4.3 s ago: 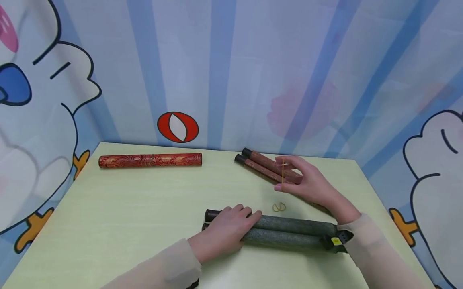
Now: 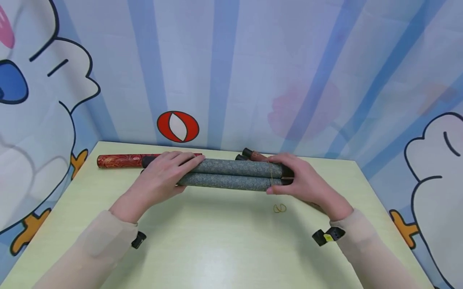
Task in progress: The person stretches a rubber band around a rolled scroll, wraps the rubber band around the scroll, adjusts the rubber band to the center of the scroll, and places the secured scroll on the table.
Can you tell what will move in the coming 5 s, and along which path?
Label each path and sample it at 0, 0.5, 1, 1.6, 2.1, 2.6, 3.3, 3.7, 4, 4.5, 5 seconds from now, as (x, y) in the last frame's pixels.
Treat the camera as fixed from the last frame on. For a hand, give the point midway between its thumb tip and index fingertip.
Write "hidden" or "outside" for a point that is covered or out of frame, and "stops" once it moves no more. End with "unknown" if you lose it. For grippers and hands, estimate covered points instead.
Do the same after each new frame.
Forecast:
gray patterned rolled scroll: (218, 173) (218, 172) (219, 175) (218, 176) (219, 175) (218, 174) (219, 171) (215, 169) (215, 168) (212, 165) (210, 156)
yellow rubber band: (272, 176) (274, 171) (259, 175) (250, 170) (266, 174) (262, 179) (263, 174) (258, 173) (256, 171) (257, 162) (251, 161)
left hand: (198, 171) (198, 171) (200, 173) (198, 174) (200, 173) (200, 171) (202, 168) (198, 167) (196, 167) (196, 166) (192, 160)
right hand: (263, 172) (264, 168) (252, 175) (249, 170) (270, 166) (271, 172) (260, 178) (253, 174) (253, 171) (259, 172) (252, 181)

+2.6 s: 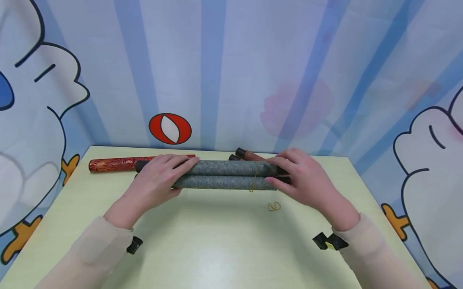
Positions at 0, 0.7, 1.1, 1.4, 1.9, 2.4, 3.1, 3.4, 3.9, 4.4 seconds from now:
gray patterned rolled scroll: (211, 174) (212, 171) (208, 170) (207, 169) (205, 166) (202, 157) (204, 154) (203, 153) (202, 155) (203, 166)
yellow rubber band: (255, 178) (256, 173) (250, 172) (248, 170) (248, 161) (243, 161) (246, 158) (245, 158) (242, 159) (251, 164)
left hand: (193, 172) (194, 169) (191, 168) (189, 168) (188, 168) (185, 161) (185, 159) (185, 158) (186, 162) (189, 169)
right hand: (263, 170) (253, 177) (246, 173) (245, 170) (251, 171) (244, 181) (238, 178) (245, 173) (252, 175) (257, 178)

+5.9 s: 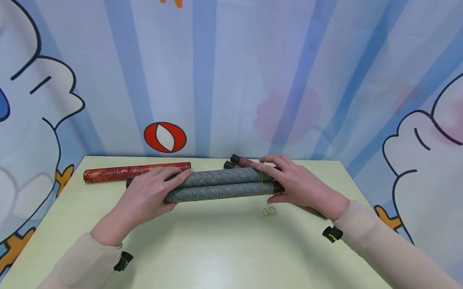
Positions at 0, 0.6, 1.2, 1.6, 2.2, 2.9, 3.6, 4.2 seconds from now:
yellow rubber band: (261, 181) (259, 189) (259, 189) (256, 187) (259, 191) (262, 186) (261, 179) (263, 180)
right hand: (257, 181) (252, 188) (244, 186) (245, 184) (254, 187) (260, 184) (259, 175) (270, 174)

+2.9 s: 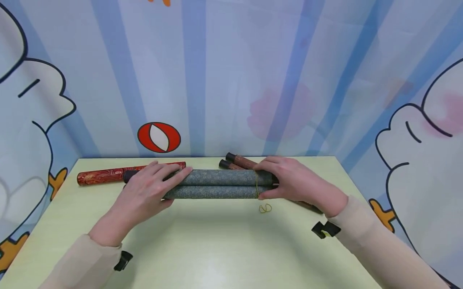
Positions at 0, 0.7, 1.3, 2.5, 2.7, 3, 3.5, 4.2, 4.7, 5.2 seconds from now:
gray patterned rolled scroll: (203, 184) (202, 179) (200, 178) (198, 181) (199, 180) (199, 181) (199, 179) (203, 176) stops
yellow rubber band: (257, 184) (255, 177) (258, 177) (254, 177) (257, 175) (257, 177) (253, 178) (252, 174) stops
right hand: (254, 181) (253, 173) (264, 171) (257, 175) (258, 174) (251, 175) (244, 176) (248, 170) stops

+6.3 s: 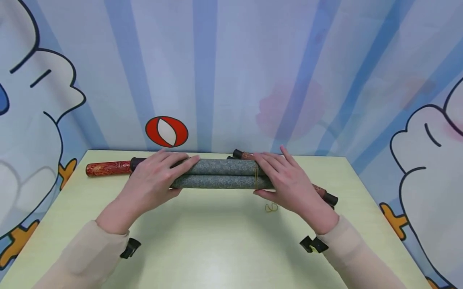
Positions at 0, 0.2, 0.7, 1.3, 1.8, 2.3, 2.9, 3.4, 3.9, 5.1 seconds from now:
yellow rubber band: (256, 174) (256, 174) (252, 173) (252, 174) (253, 175) (251, 174) (250, 177) (247, 176) (244, 176) (240, 178)
right hand: (252, 173) (253, 172) (252, 172) (244, 171) (245, 172) (245, 171) (242, 173) (243, 173) (243, 173) (234, 175)

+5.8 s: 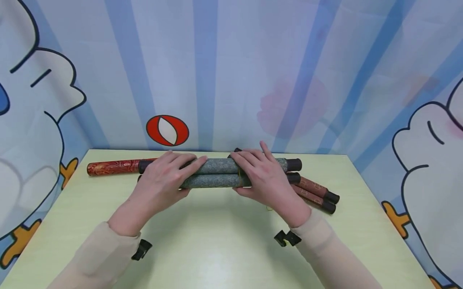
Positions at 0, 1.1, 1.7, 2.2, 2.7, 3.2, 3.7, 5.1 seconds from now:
gray patterned rolled scroll: (220, 173) (223, 172) (221, 174) (224, 174) (223, 177) (222, 177) (214, 177) (145, 187)
yellow rubber band: (239, 173) (238, 172) (235, 174) (233, 174) (230, 177) (227, 177) (218, 177) (150, 186)
left hand: (200, 171) (205, 171) (203, 173) (205, 173) (204, 174) (203, 175) (194, 176) (137, 188)
right hand: (233, 170) (234, 170) (235, 171) (227, 173) (226, 173) (224, 175) (230, 174) (238, 195)

